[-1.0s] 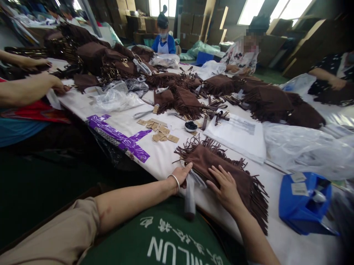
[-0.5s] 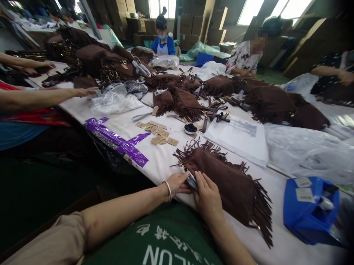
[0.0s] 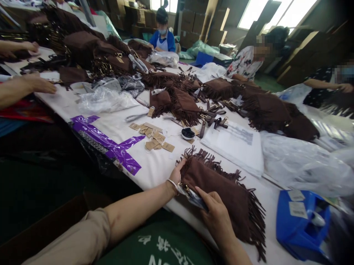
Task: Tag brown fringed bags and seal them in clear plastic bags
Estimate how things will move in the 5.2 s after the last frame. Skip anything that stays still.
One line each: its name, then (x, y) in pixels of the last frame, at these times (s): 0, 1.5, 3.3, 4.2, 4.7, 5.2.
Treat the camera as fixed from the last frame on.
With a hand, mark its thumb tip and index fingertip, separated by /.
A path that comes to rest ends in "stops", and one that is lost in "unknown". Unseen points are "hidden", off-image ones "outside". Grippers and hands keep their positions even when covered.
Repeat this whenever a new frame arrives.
brown fringed bag: (220, 193) (220, 194) (218, 194) (213, 195) (213, 193) (219, 188)
left hand: (188, 160)/(199, 164) (194, 166)/(194, 155) (237, 228)/(253, 231) (184, 153)/(182, 157) (208, 152)/(208, 162) (225, 161)/(225, 170)

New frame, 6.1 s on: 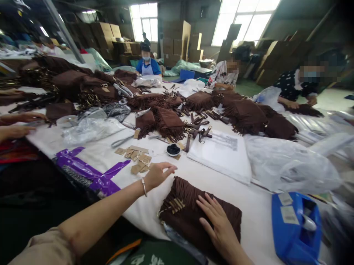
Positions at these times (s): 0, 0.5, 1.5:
brown fringed bag: (199, 217) (199, 208) (204, 204)
left hand: (176, 169)/(177, 172) (189, 149)/(188, 149) (217, 162)/(212, 158)
right hand: (201, 220)/(197, 201) (200, 220)/(198, 202) (228, 162)/(224, 157)

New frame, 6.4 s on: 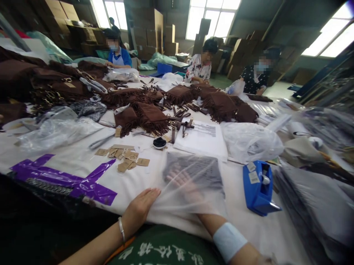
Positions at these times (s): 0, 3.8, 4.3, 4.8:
clear plastic bag: (189, 184) hidden (196, 182) (193, 187)
right hand: (176, 188)/(169, 180) (270, 142)/(265, 143) (183, 201)/(185, 199) (210, 216)/(206, 201)

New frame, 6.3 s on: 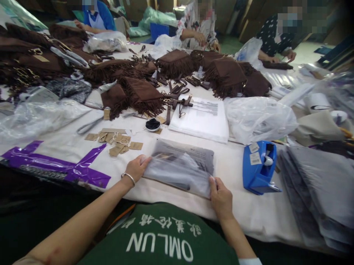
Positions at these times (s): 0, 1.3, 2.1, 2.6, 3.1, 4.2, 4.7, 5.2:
brown fringed bag: (180, 166) (184, 164) (182, 165) (179, 165) (179, 164) (166, 160) stops
clear plastic bag: (180, 168) (184, 166) (182, 167) (179, 166) (179, 165) (165, 162) stops
strip of clear tape: hidden (276, 190) (252, 181) (195, 153) (196, 164) (189, 171) (184, 170) (180, 176)
left hand: (149, 159)/(146, 160) (177, 165)/(173, 166) (175, 165)/(172, 165) (175, 166)/(172, 167) (174, 166)/(172, 167) (188, 181)/(188, 176) (182, 173)/(181, 177) (178, 177)/(178, 180)
right hand: (211, 180)/(209, 183) (282, 198)/(274, 194) (247, 188)/(257, 175) (197, 168)/(195, 151) (196, 169)/(200, 170) (196, 176)/(196, 166) (194, 178)/(198, 164) (189, 185)/(188, 168)

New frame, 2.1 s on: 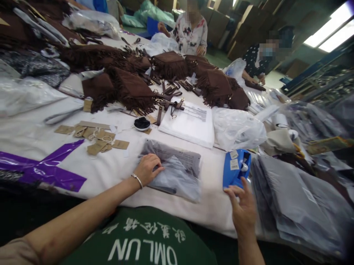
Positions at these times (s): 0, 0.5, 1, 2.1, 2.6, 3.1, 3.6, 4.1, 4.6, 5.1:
brown fringed bag: (170, 169) (168, 168) (168, 167) (157, 164) (157, 164) (157, 164) (157, 164) (157, 164) (158, 166) (150, 163)
clear plastic bag: (170, 170) (168, 169) (168, 169) (157, 165) (157, 165) (157, 165) (157, 165) (157, 165) (159, 167) (150, 164)
strip of clear tape: (232, 185) (184, 156) (184, 167) (178, 175) (173, 174) (169, 180) (164, 182) (166, 156) (146, 158) (146, 174)
left hand: (163, 167)/(160, 168) (162, 169)/(159, 169) (162, 169)/(159, 170) (177, 186)/(177, 180) (171, 177)/(170, 181) (168, 181)/(167, 185) (162, 192)/(160, 195) (145, 171)/(149, 160) (135, 162)/(134, 163) (143, 178)/(154, 167)
right hand: (227, 191)/(237, 180) (184, 171)/(183, 154) (183, 172)/(187, 174) (184, 180)/(184, 170) (183, 182)/(187, 168) (176, 189)/(178, 173) (179, 187)/(172, 184) (173, 165)/(172, 167) (154, 165)/(154, 168) (159, 170)/(154, 174)

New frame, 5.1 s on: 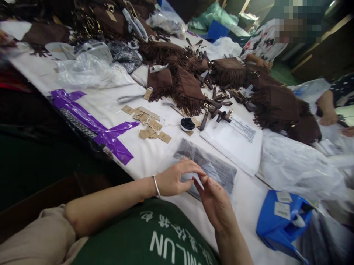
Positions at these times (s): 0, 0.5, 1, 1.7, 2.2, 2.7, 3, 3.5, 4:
strip of clear tape: (197, 179) (195, 181) (197, 184) (194, 172) (179, 160) (183, 158) (186, 161) (188, 167) (185, 164)
left hand: (195, 182)/(209, 177) (200, 180)/(203, 180) (203, 183)/(205, 185) (190, 175)/(194, 171) (176, 159)/(173, 159) (176, 159)/(173, 159) (179, 164)/(185, 158) (189, 168)/(185, 170) (185, 169)/(183, 173)
right hand: (209, 180)/(204, 182) (212, 184)/(204, 189) (209, 185)/(206, 189) (200, 175)/(203, 170) (186, 166)/(187, 161) (194, 163)/(194, 157) (192, 167)/(197, 156) (193, 169)/(193, 167) (190, 166)/(189, 165)

